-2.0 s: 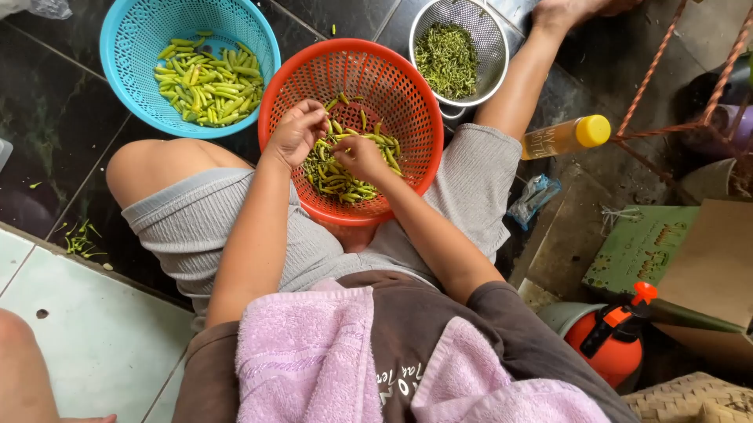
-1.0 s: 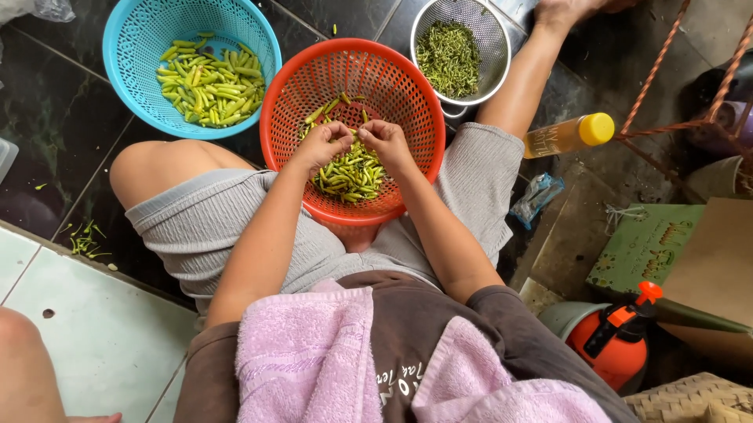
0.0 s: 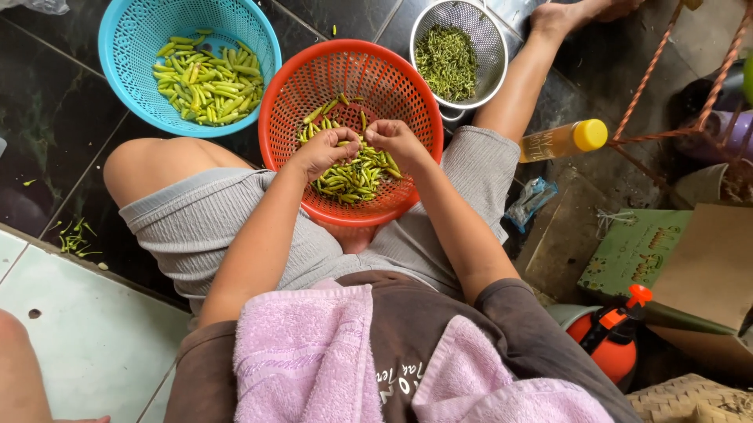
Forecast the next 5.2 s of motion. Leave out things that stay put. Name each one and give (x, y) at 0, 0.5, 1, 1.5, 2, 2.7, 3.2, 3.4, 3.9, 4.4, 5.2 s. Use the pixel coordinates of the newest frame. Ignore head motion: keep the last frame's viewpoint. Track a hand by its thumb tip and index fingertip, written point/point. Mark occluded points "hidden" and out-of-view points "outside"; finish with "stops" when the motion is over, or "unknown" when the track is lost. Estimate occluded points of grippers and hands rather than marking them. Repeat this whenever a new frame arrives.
handful of green chilies: (340, 145) (318, 133) (339, 151) (345, 163) (323, 135) (339, 141) (324, 140) (328, 138) (317, 129) (332, 138) (318, 126)
left hand: (362, 145)/(361, 143) (317, 108)/(321, 121) (355, 131)/(354, 135) (364, 161)/(367, 165) (326, 121)/(333, 116) (359, 145)/(353, 140) (346, 126)/(341, 129) (352, 135)/(347, 137) (325, 114)/(321, 110) (354, 130)/(349, 128) (333, 120)/(326, 113)
right hand: (364, 135)/(363, 137) (379, 163)/(389, 157) (352, 143)/(358, 141) (366, 137)/(372, 146) (374, 138)/(372, 132) (355, 132)/(356, 141) (332, 121)/(335, 128) (337, 123)/(342, 132) (355, 139)/(349, 133) (348, 120)/(352, 120) (350, 157)/(349, 150)

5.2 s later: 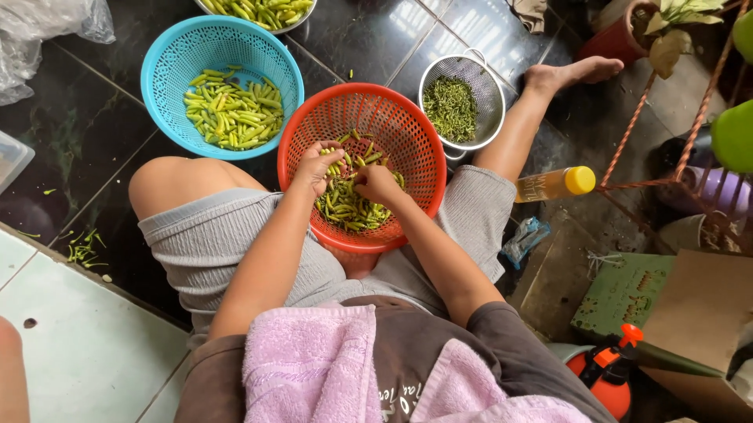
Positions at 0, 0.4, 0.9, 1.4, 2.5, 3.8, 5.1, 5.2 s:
handful of green chilies: (329, 157) (334, 166) (345, 181) (348, 176) (337, 168) stops
left hand: (343, 153)/(337, 146) (344, 158)/(342, 149) (363, 164)/(358, 167) (370, 168)/(363, 169) (346, 149)/(344, 145) (344, 155)/(340, 149) (343, 149)/(344, 139) (352, 150)/(347, 141)
right hand: (356, 188)/(355, 182) (370, 185)/(362, 174) (362, 170)/(366, 166) (368, 163)/(368, 168) (376, 154)/(378, 149) (352, 185)/(355, 179) (352, 163)/(353, 158) (353, 150)/(356, 143)

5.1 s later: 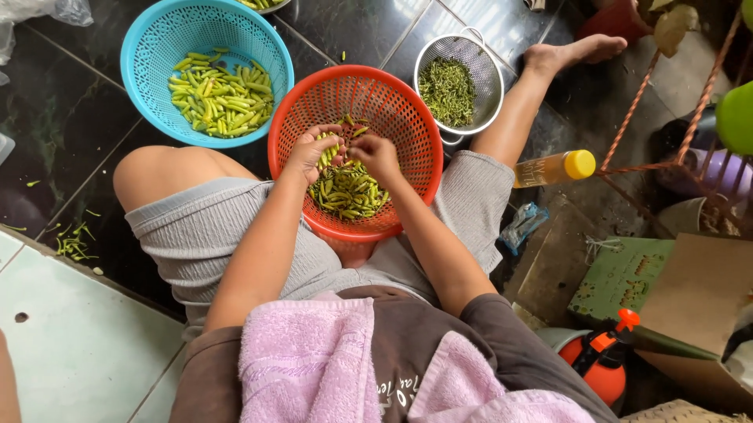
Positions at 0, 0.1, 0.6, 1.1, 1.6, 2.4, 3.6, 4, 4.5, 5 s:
handful of green chilies: (328, 152) (330, 152) (333, 148) (216, 81) hidden hidden hidden hidden hidden hidden
handful of green chilies: hidden hidden hidden hidden (354, 158) (307, 139) (309, 138) (334, 149) (320, 148) (330, 147)
left hand: (338, 138)/(338, 128) (346, 139)/(342, 130) (355, 154)/(347, 144) (242, 68)/(185, 60) (356, 157)/(359, 157) (327, 132)/(318, 131) (327, 134)/(322, 127) (350, 146)/(346, 148) (326, 130)/(327, 131) (349, 147)/(343, 144)
right hand: (347, 152)/(349, 147) (348, 140)/(351, 132) (351, 139)/(350, 147) (354, 148)/(353, 145) (354, 156)/(353, 151) (329, 171)/(333, 166) (334, 151)/(337, 150) (347, 142)/(344, 144) (365, 148)/(362, 142) (345, 134)/(354, 141)

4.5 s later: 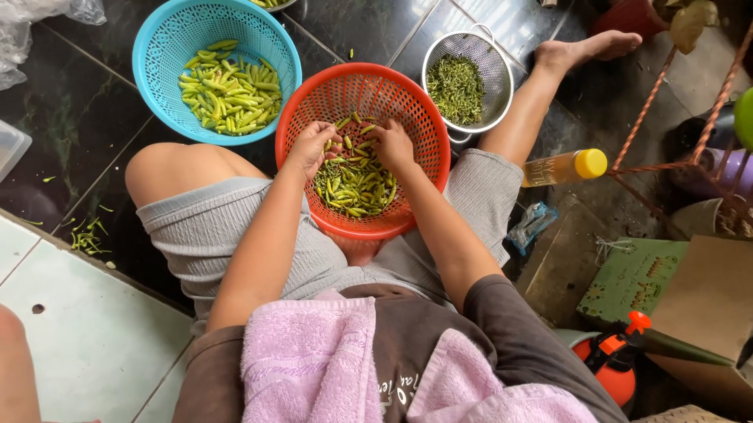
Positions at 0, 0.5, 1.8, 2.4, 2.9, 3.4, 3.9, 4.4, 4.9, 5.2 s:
handful of green chilies: (327, 145) (338, 144) (343, 164) (342, 161) (345, 152) (333, 158) (341, 162) (344, 153) (347, 174) (303, 118)
left hand: (334, 126)/(334, 127) (356, 143)/(351, 141) (347, 133)/(359, 153) (352, 141)/(351, 142) (364, 153)/(360, 148) (346, 138)/(341, 138) (358, 146)/(356, 145) (364, 156)/(357, 151) (364, 190)/(358, 181) (329, 116)/(322, 108)
right hand: (373, 144)/(369, 138) (352, 130)/(362, 138) (351, 163)/(353, 142) (361, 152)/(363, 149) (366, 138)/(367, 148) (356, 158)/(357, 153) (365, 144)/(366, 135) (363, 150)/(363, 150) (353, 168)/(356, 174) (368, 143)/(360, 128)

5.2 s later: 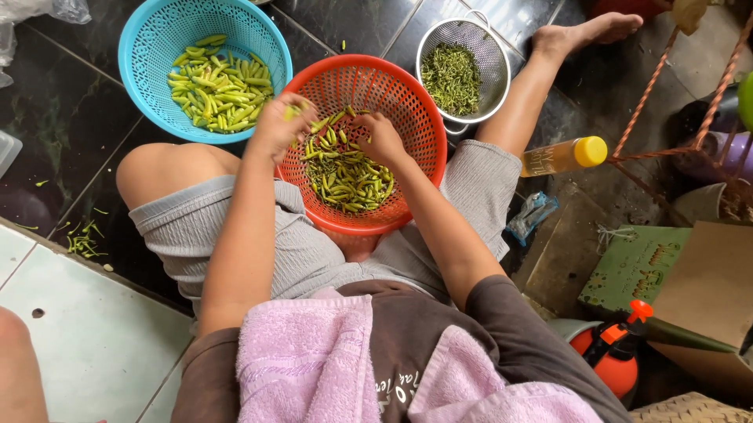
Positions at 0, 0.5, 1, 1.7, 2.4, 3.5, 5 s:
handful of green chilies: (292, 115) (235, 88) hidden hidden hidden hidden hidden
left hand: (319, 113)/(311, 105) (263, 91)/(235, 74) (359, 164)/(360, 157) (357, 158)/(367, 159) (371, 155)/(366, 154) (372, 164)/(368, 156) (374, 161)/(367, 160)
right hand: (361, 138)/(352, 123) (328, 155)/(328, 137) (369, 159)/(372, 155) (371, 149)/(379, 161) (366, 154)/(369, 150) (376, 150)/(375, 149) (368, 149)/(370, 137)

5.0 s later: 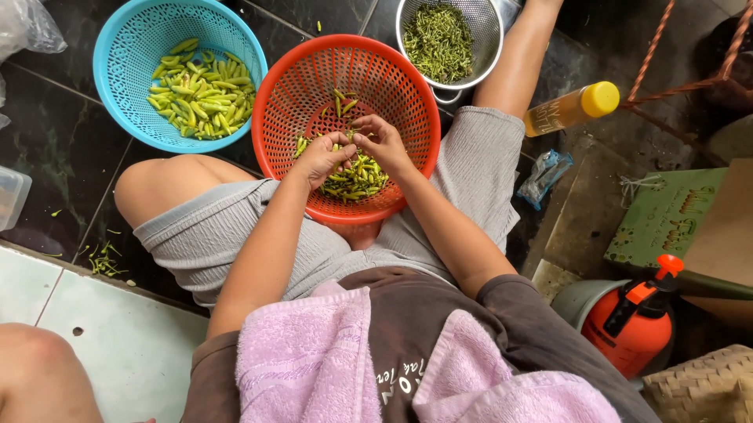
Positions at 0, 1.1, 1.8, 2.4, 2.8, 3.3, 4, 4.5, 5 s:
handful of green chilies: (339, 149) (332, 142) (324, 150) (330, 140) (332, 141) (330, 137) (206, 96) hidden hidden
left hand: (359, 147)/(352, 146) (344, 140)/(345, 137) (335, 126)/(334, 127) (352, 139)/(347, 133) (344, 133)/(345, 123) (345, 133)/(346, 129) (253, 95)/(220, 86) (324, 146)/(325, 146) (337, 147)/(340, 141)
right hand: (350, 135)/(351, 122) (349, 141)/(351, 139) (376, 149)/(382, 142) (361, 137)/(355, 141) (344, 133)/(354, 130) (344, 129)/(349, 127) (328, 165)/(328, 157) (349, 152)/(343, 144) (344, 126)/(344, 135)

